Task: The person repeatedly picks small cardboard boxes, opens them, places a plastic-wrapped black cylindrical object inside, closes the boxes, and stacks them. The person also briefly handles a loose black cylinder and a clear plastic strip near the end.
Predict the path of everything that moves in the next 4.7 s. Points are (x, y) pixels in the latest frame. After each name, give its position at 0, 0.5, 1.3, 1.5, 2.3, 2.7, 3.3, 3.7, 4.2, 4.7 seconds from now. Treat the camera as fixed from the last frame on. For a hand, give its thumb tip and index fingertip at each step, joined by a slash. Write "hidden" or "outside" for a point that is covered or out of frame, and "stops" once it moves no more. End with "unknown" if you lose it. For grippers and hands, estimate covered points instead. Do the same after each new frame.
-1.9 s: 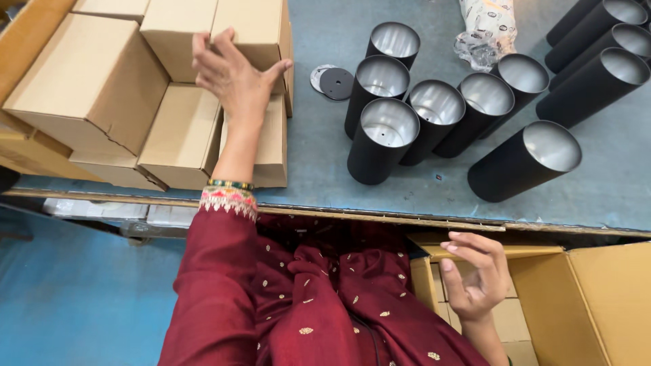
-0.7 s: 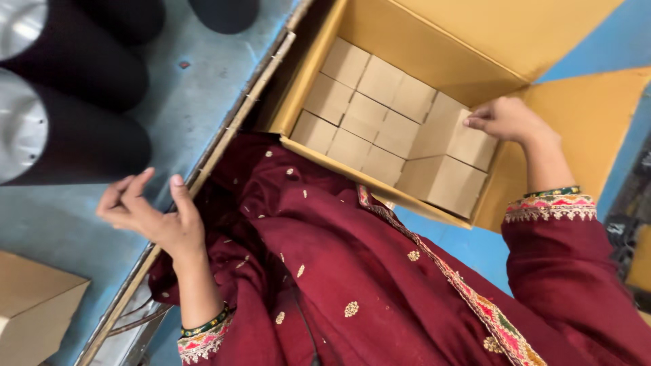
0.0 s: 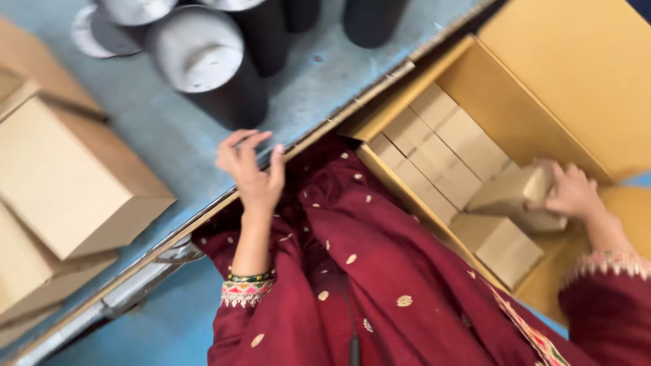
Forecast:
small brown cardboard box: (517, 197) (432, 111) (273, 100) (260, 75) (255, 82) (257, 91) (268, 90) (279, 75) (261, 89) (260, 87)
left hand: (280, 148)/(266, 137) (394, 195)/(398, 165) (300, 142)/(216, 87) (280, 123)/(203, 69) (238, 115)/(219, 88) (242, 115)/(213, 120) (253, 132)/(218, 134) (255, 131)/(243, 117) (246, 78)/(212, 40) (170, 53)/(184, 39)
right hand: (518, 209)/(532, 157) (467, 138)/(497, 60) (286, 133)/(253, 47) (260, 105)/(244, 9) (217, 100)/(171, 43) (223, 95)/(183, 55) outside outside (305, 107)/(258, 64) (309, 87)/(262, 40)

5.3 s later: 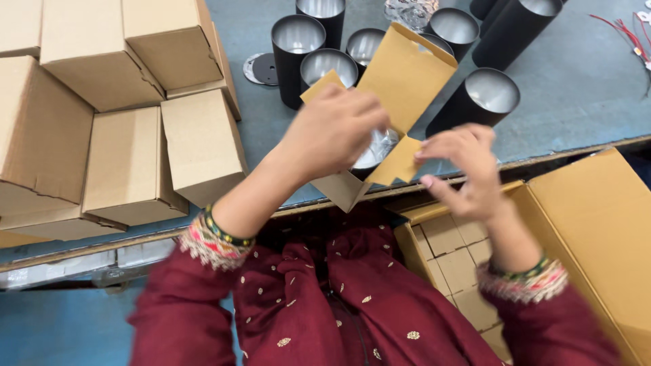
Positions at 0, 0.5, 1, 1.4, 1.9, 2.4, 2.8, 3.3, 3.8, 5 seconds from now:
small brown cardboard box: (364, 153) (358, 153) (363, 151) (364, 148) (367, 139) (363, 143) (341, 133) (367, 156) (363, 150) (363, 151)
black metal cylinder: (374, 153) (374, 153) (374, 153) (374, 153) (356, 135) (384, 87) (428, 84) (506, 147) (438, 120) (431, 118)
clear plastic bag: (378, 145) (352, 133) (378, 145) (374, 121) (354, 126) (354, 126) (382, 133) (374, 151) (359, 152) hidden
left hand: (361, 132)/(370, 127) (340, 142)/(330, 137) (365, 153)/(368, 142) (357, 114)/(398, 20) (388, 197)/(323, 134) (377, 178)/(321, 117) (405, 175)/(340, 90) (340, 156)/(341, 154) (342, 127)/(344, 121) (363, 206)/(351, 191)
right hand: (423, 180)/(424, 157) (362, 153)/(362, 143) (405, 153)/(405, 150) (414, 117)/(413, 112) (376, 168)/(373, 159) (420, 122)/(431, 101) (459, 124)/(483, 103) (513, 169)/(532, 163) (421, 134)/(435, 113) (370, 171)/(359, 149)

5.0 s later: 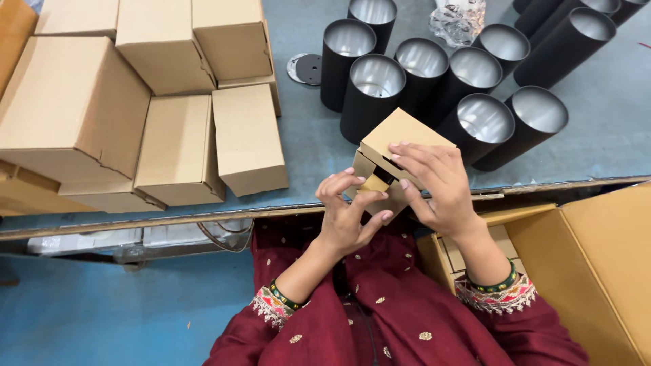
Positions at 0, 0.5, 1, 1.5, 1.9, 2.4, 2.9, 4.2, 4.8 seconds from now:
small brown cardboard box: (399, 158) (404, 161) (401, 166) (399, 166) (398, 161) (399, 160) (402, 168) (139, 119) (139, 119)
left hand: (391, 212)/(381, 196) (391, 191)/(384, 160) (374, 207)/(359, 173) (383, 185)/(350, 162) (382, 166)/(347, 138) (378, 181)/(376, 158) (400, 195)/(379, 165) (196, 169)/(110, 179) (361, 242)/(362, 234)
right hand: (405, 178)/(398, 155) (412, 181)/(401, 159) (383, 203)/(389, 174) (378, 208)/(390, 179) (378, 190)/(386, 169) (383, 186)/(389, 168) (404, 217)/(416, 185) (437, 224)/(434, 224) (512, 264)/(511, 268)

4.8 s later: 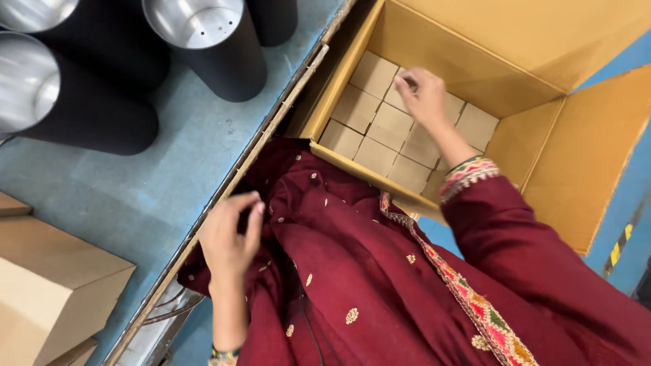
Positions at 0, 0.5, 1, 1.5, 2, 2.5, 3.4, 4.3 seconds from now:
small brown cardboard box: (439, 185) (468, 200) (457, 200) (475, 182) (251, 116) (151, 123) (133, 174) (127, 147)
left hand: (260, 206)/(252, 200) (225, 190)/(222, 189) (233, 193)/(228, 192) (251, 183)/(246, 182) (313, 207)/(280, 190) (137, 160)/(99, 150) (153, 179)/(117, 183) (156, 191)/(125, 206)
right hand: (394, 74)/(397, 77) (478, 174)/(473, 171) (456, 232)/(451, 175) (484, 185)/(486, 143) (301, 85)/(278, 22) (155, 82)/(153, 29) (138, 197)/(51, 166) (68, 64)/(15, 31)

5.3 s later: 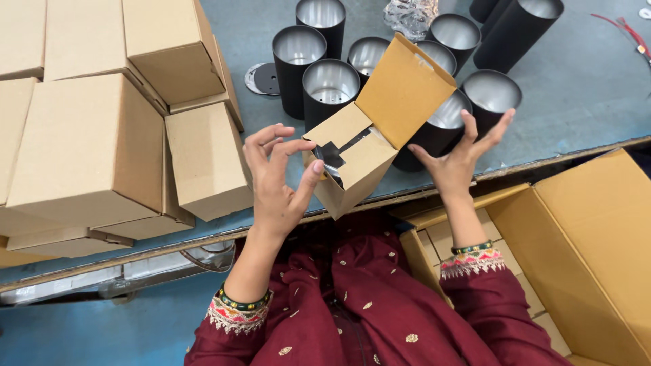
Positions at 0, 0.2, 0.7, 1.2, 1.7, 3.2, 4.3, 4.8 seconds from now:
black metal cylinder: (435, 127) (433, 120) (433, 122) (429, 74) (410, 69) stops
black metal cylinder: (488, 104) (475, 84) (481, 117) (464, 62) (458, 51) stops
black metal cylinder: (435, 59) (435, 59) (435, 59) (410, 29) (400, 24) stops
black metal cylinder: (453, 39) (453, 39) (453, 39) (452, 15) (445, 6) stops
clear plastic bag: hidden hidden hidden hidden hidden (370, 149) (348, 144) (379, 155)
left hand: (320, 163)/(308, 146) (327, 167)/(316, 151) (305, 177)/(294, 162) (287, 182)/(276, 168) (329, 151)/(322, 117) (361, 176)/(386, 166) (320, 183)/(316, 179) (370, 152)/(376, 154)
right hand: (413, 148)/(467, 116) (408, 130)/(457, 109) (413, 160)/(501, 142) (397, 121)/(462, 86) (375, 178)/(381, 154) (418, 157)/(393, 120) (363, 166)/(355, 151) (378, 191)/(382, 184)

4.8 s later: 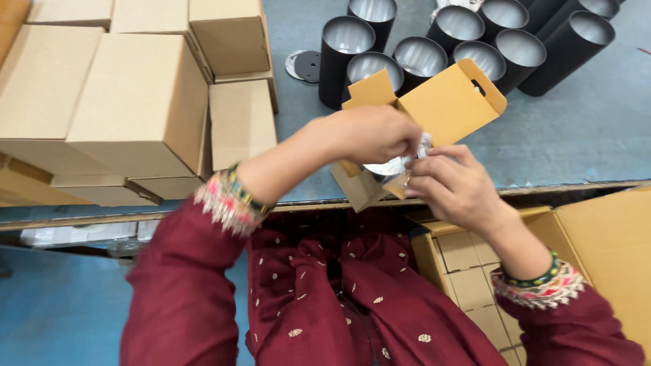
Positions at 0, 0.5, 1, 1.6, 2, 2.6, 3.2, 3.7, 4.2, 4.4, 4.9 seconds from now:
small brown cardboard box: (381, 158) (384, 153) (388, 150) (392, 147) (402, 140) (394, 147) (379, 160) (380, 158) (382, 160) (384, 155) (385, 147)
black metal cylinder: (387, 166) (387, 166) (380, 142) (393, 122) (578, 109) (483, 140) (487, 131) stops
clear plastic bag: (412, 155) (399, 135) (378, 133) (378, 133) (378, 133) (412, 136) (372, 158) (371, 155) hidden hidden hidden
left hand: (402, 150)/(407, 154) (352, 131)/(350, 122) (397, 191)/(370, 77) (398, 174)/(352, 114) (396, 179)/(362, 114) (381, 179)/(427, 71) (369, 138)/(380, 137) (368, 126)/(382, 105) (377, 160)/(375, 104) (388, 204)/(386, 153) (388, 188)/(382, 144)
right hand: (405, 189)/(411, 182) (406, 175)/(413, 174) (388, 163)/(386, 151) (393, 161)/(399, 150) (571, 143)/(599, 128) (471, 147)/(478, 141) (404, 208)/(431, 185) (375, 207)/(414, 171) (373, 194)/(388, 158) (381, 191)/(399, 160) (455, 121)/(466, 66)

